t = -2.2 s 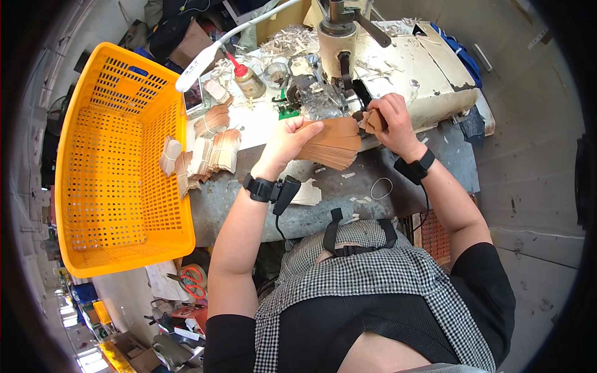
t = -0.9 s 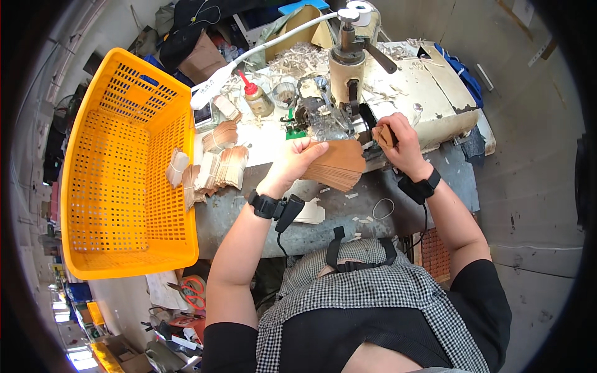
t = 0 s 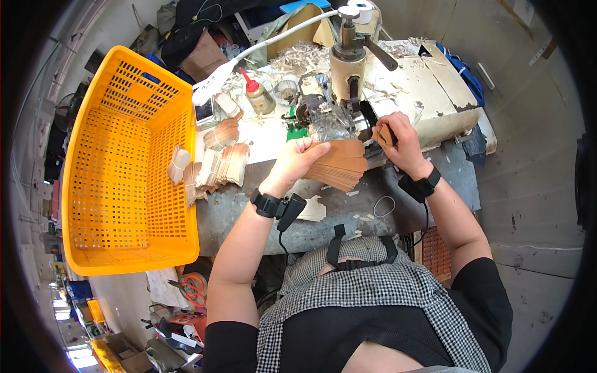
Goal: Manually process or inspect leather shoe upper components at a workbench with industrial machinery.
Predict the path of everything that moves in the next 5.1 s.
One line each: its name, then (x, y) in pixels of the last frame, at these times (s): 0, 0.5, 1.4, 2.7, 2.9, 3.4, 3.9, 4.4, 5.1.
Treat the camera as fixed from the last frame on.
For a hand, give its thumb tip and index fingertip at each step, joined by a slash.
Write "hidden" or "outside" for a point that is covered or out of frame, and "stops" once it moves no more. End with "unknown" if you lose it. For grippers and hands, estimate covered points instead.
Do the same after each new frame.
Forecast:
large fanned stack of tan leather pieces: (340, 163) (340, 164) (339, 168) (337, 163) (334, 163) (338, 155) (329, 156) (338, 162) (338, 165)
right hand: (378, 130)/(382, 125) (382, 135)/(381, 125) (385, 140)/(381, 129) (383, 137)/(383, 125) (384, 136)/(382, 124) (379, 134)/(382, 122) (370, 136)/(385, 121) stops

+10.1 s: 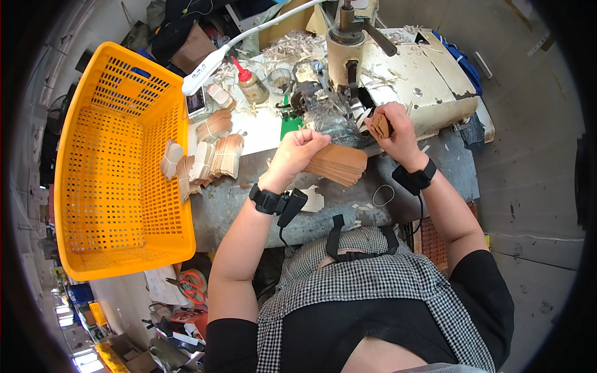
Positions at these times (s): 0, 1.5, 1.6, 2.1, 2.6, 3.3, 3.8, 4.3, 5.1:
large fanned stack of tan leather pieces: (339, 163) (341, 167) (342, 168) (342, 168) (342, 170) (342, 174) stops

